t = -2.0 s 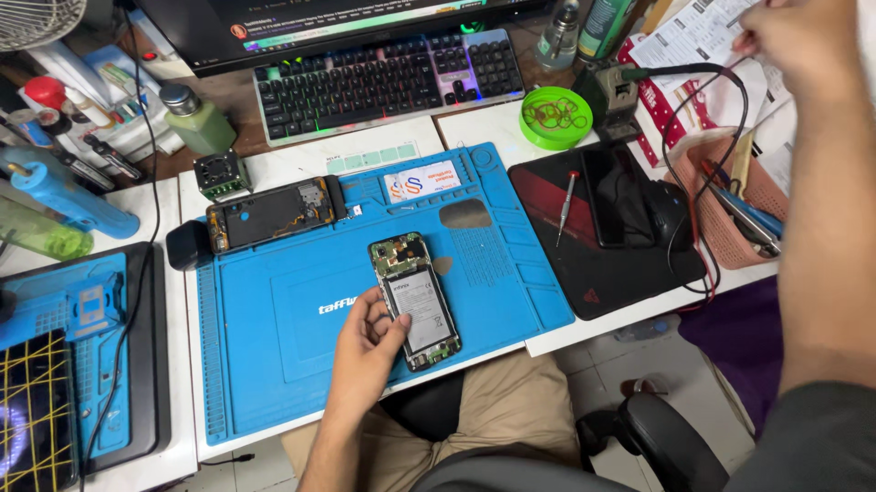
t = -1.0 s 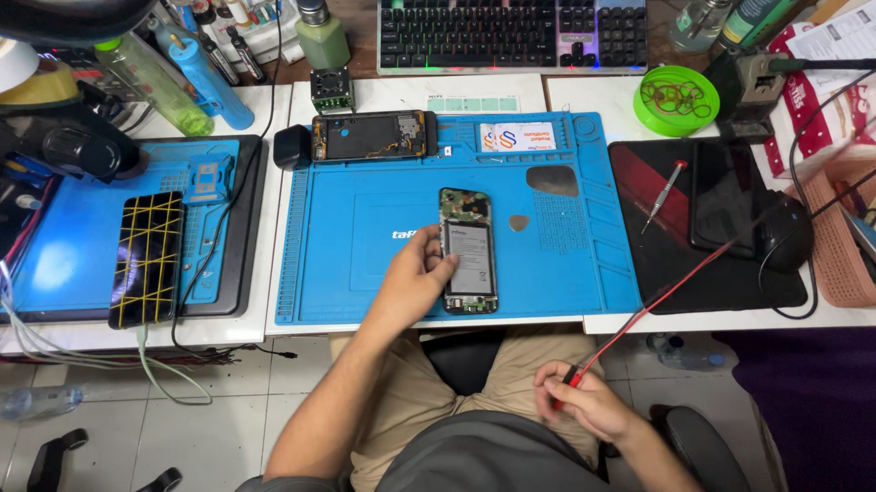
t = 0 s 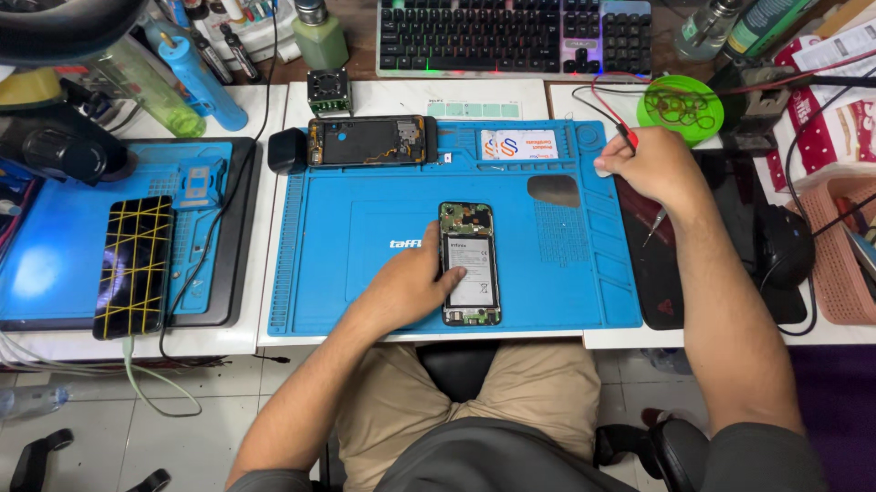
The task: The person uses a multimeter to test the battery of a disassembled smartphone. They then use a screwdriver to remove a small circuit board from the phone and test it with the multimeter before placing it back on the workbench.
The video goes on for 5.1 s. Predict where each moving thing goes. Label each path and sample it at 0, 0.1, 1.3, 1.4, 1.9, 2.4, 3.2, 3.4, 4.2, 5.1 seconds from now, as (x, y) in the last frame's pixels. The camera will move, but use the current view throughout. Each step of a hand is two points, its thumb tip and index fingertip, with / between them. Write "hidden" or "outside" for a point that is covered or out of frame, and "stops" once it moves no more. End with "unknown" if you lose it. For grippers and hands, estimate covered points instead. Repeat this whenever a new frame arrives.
disassembled smartphone with exposed battery: (469, 264) (471, 263) (491, 279) stops
red multimeter probe: (632, 141) (632, 135) (559, 201) (557, 197) (542, 248) (539, 230) (587, 197) (586, 200) (537, 226) (536, 229)
black multimeter probe: (623, 133) (626, 130) (562, 183) (561, 181) (478, 157) (491, 190) (494, 188) (484, 172) (484, 203) (487, 205)
left hand: (462, 271)/(432, 217) (460, 272)/(431, 221) (543, 233)/(531, 203) (544, 211)/(537, 192) (495, 188)/(493, 177) (507, 227)/(503, 212) (519, 218)/(511, 204) (507, 203)/(498, 189) (513, 239)/(497, 222) (515, 237)/(501, 223)
right hand: (599, 165)/(603, 160) (607, 147)/(613, 147) (567, 159)/(535, 180) (575, 159)/(537, 163) (529, 290)/(520, 258) (517, 252)/(518, 241) (577, 178)/(560, 197) (584, 206)/(571, 204) (525, 253)/(523, 242) (525, 257)/(526, 245)

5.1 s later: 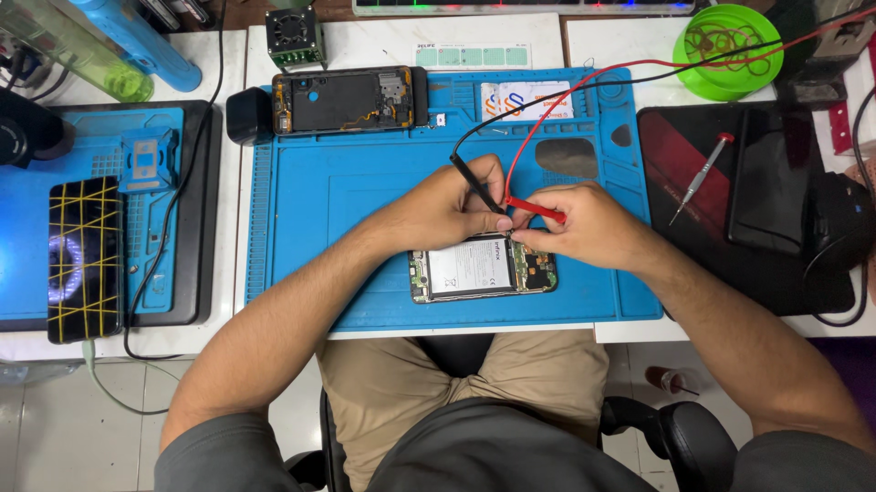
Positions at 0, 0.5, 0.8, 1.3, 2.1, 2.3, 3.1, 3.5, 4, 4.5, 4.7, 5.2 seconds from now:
red multimeter probe: (535, 209) (571, 176) (569, 181) (567, 183) (565, 188) (563, 193) (552, 197) (564, 183) (527, 238) (526, 219) (531, 218) (547, 186)
right hand: (521, 242)/(523, 228) (541, 215)/(543, 200) (536, 219)/(538, 206) (533, 220)/(532, 209) (528, 222)/(529, 211) (527, 223)/(527, 214) (521, 226)/(526, 217) (529, 219)/(531, 209) (521, 253)/(514, 236) (517, 241)/(513, 221) (514, 238)/(514, 215) (542, 203)/(526, 201)

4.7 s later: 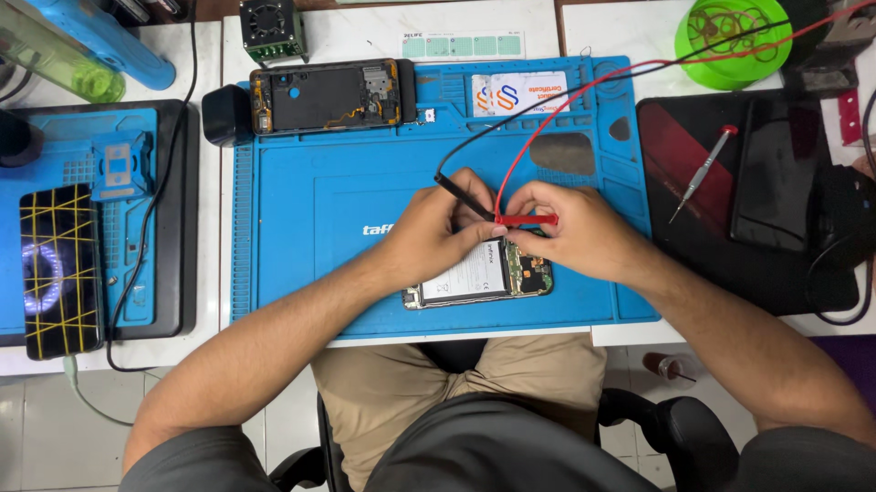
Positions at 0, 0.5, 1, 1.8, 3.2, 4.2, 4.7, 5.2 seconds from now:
disassembled smartphone with exposed battery: (478, 272) (478, 272) (478, 272) (478, 272) (478, 272) (472, 285) (475, 281) (479, 221)
red multimeter probe: (527, 220) (543, 186) (571, 180) (564, 184) (552, 188) (863, 320) hidden hidden
left hand: (499, 230)/(484, 214) (506, 230)/(489, 209) (507, 227)/(489, 207) (509, 231)/(492, 212) (504, 231)/(492, 212) (509, 278)/(515, 222) (455, 333)/(471, 240) (484, 242)/(468, 203)
right hand: (509, 242)/(509, 217) (539, 204)/(521, 202) (537, 218)/(542, 203) (532, 223)/(532, 208) (524, 223)/(527, 212) (774, 298)/(754, 278) unknown

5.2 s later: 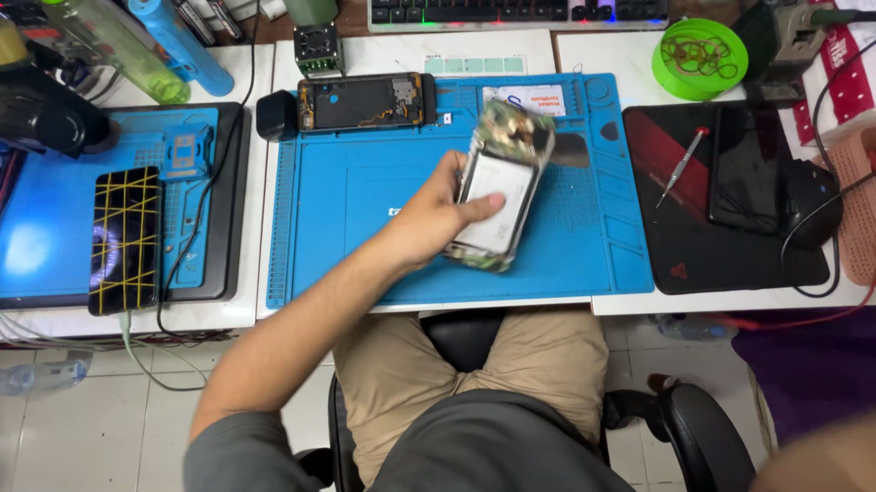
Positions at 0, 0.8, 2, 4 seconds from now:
disassembled smartphone with exposed battery: (498, 186) (484, 160) (483, 161) (514, 112)
left hand: (504, 198)/(489, 171) (488, 168)/(472, 146) (488, 168)/(474, 143) (523, 216)/(490, 92)

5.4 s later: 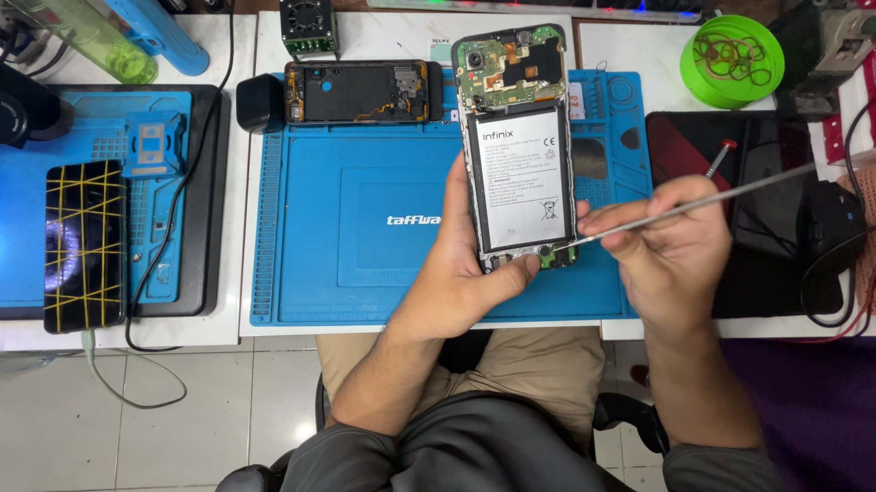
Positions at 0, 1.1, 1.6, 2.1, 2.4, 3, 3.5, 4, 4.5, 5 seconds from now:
disassembled smartphone with exposed battery: (517, 150) (468, 130) (473, 136) (477, 140) (470, 140) (477, 145) (477, 147) (477, 148) (425, 135) (436, 144)
silver screwdriver with red cap: (717, 161) (711, 176) (656, 163) (612, 190) (591, 218) (596, 196) (592, 191) (593, 173) (571, 134) (513, 173)
long metal tweezers: (684, 208) (610, 211) stops
left hand: (527, 261)/(486, 132) (502, 228)/(442, 114) (494, 237)/(441, 117) (495, 235)/(441, 120) (493, 232)/(433, 123) (499, 234)/(446, 124) (499, 231)/(443, 127) (499, 229)/(446, 124) (456, 220)/(393, 120) (466, 222)/(406, 123)
right hand: (613, 229)/(653, 211) (688, 180)/(715, 158) (642, 191)/(773, 93) (582, 207)/(687, 142) (553, 232)/(626, 202) (611, 209)/(652, 162) (612, 197)/(644, 153) (577, 198)/(646, 128) (561, 152)/(542, 138) (500, 212)/(497, 194)

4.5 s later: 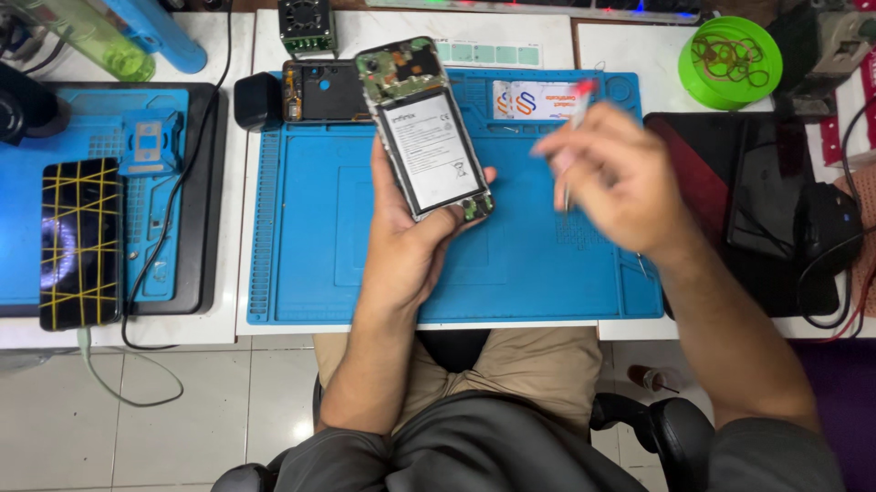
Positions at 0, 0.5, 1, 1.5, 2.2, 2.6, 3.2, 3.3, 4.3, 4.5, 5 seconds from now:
disassembled smartphone with exposed battery: (426, 135) (436, 144) (423, 155) (411, 181) (394, 201) (396, 203) (444, 190) (463, 186) (477, 198) (478, 201) (471, 185)
silver screwdriver with red cap: (572, 137) (513, 175) (499, 175) (472, 190) (454, 95) (456, 91) (674, 183) (675, 191) (690, 210) stops
left hand: (455, 220)/(394, 119) (465, 223)/(407, 123) (459, 225)/(389, 142) (446, 240)/(382, 163) (422, 259)/(369, 183) (422, 261)/(373, 183) (452, 281)/(416, 163) (457, 280)/(436, 161) (484, 265)/(450, 176) (484, 262)/(452, 176) (474, 262)/(444, 158)
right hand: (562, 154)/(543, 139) (499, 213)/(497, 195) (482, 218)/(487, 208) (469, 236)/(474, 221) (465, 131)/(473, 118) (464, 120)/(459, 118) (662, 181)/(665, 166) (650, 181)/(656, 166) (508, 283)/(514, 265) (508, 280)/(516, 264) (599, 211)/(601, 183)

